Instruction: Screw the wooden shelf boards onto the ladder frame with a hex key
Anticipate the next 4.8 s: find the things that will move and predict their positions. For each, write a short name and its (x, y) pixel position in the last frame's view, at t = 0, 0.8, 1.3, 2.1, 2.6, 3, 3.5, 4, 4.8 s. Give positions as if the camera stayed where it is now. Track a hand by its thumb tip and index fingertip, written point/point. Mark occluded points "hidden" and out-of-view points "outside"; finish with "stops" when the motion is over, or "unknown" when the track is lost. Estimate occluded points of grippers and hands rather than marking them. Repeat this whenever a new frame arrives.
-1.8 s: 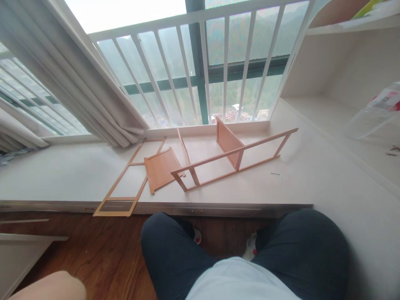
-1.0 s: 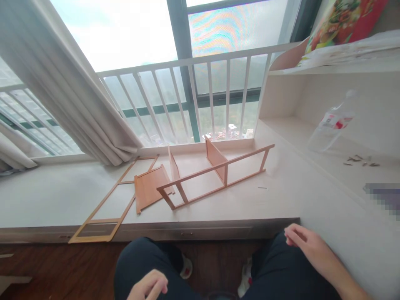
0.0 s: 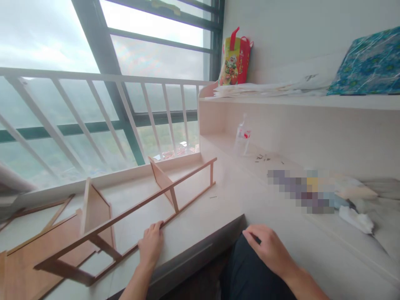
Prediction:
wooden ladder frame with shelf boards: (173, 195) (173, 195) (173, 195) (173, 195) (173, 195) (175, 201) (176, 200) (175, 201) (173, 204)
small metal screw: hidden hidden (260, 161) (250, 153) (196, 227) (186, 225) (182, 220) (182, 221) (180, 223)
left hand: (159, 231)/(162, 222) (132, 299)/(135, 287) outside outside (169, 236)/(168, 226) (175, 228)/(175, 222) (173, 228)/(176, 223) (175, 226)/(177, 221) (176, 226)/(178, 221)
right hand: (246, 231)/(249, 242) (260, 164)/(258, 166) (262, 163)/(262, 165) (252, 154)/(254, 153) (196, 227)/(194, 229) (189, 226)/(188, 228) (185, 222)/(184, 225) stops

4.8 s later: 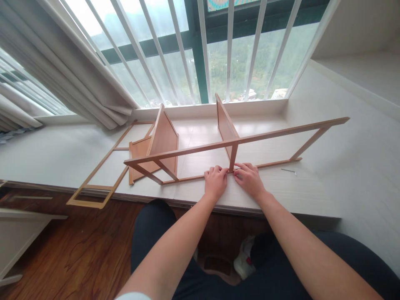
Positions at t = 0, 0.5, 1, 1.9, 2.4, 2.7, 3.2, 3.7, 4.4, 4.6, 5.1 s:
wooden ladder frame with shelf boards: (234, 153) (233, 153) (234, 153) (235, 153) (233, 152) (232, 154) (232, 157) (232, 161) (231, 170) (231, 172) (231, 177)
silver hex key: (288, 171) (288, 171) (288, 171) (288, 171) (289, 169) (295, 171) (287, 181) (283, 185) hidden hidden hidden
left hand: (226, 174)/(229, 170) (225, 174)/(230, 168) (224, 175)/(230, 170) (225, 175)/(229, 170) (231, 176)/(228, 170) (231, 178)/(227, 172) (231, 179)/(226, 174) (231, 183)/(227, 180) (231, 191)/(227, 187) (231, 195)/(226, 190) (231, 200)/(226, 194)
right hand: (236, 175)/(235, 177) (236, 174)/(234, 177) (236, 174)/(235, 175) (239, 173)/(236, 168) (291, 173)/(291, 169) (292, 175)/(293, 173) (295, 180)/(294, 182) (284, 184)/(280, 185) (272, 194)/(270, 193) (268, 197)/(266, 197) (261, 203)/(259, 204)

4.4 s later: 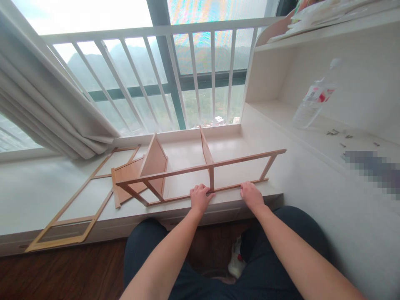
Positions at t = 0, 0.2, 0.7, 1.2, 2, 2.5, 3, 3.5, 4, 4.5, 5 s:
wooden ladder frame with shelf boards: (211, 176) (212, 177) (212, 181) (212, 180) (212, 185) stops
left hand: (214, 193)/(210, 191) (214, 196)/(210, 193) (215, 200)/(211, 196) (214, 199)/(211, 196) (214, 204)/(211, 199) (213, 213)/(214, 217) (218, 210)/(217, 215) (218, 209)/(217, 215) (218, 208)/(217, 213) stops
right hand: (243, 188)/(242, 189) (240, 191)/(239, 192) (237, 197)/(235, 198) (239, 199)/(236, 203) (224, 214)/(225, 220) (217, 214)/(219, 220) (218, 216)/(220, 221) (215, 218)/(219, 221) (215, 215)/(219, 220) (216, 214)/(220, 218) (218, 212)/(220, 218)

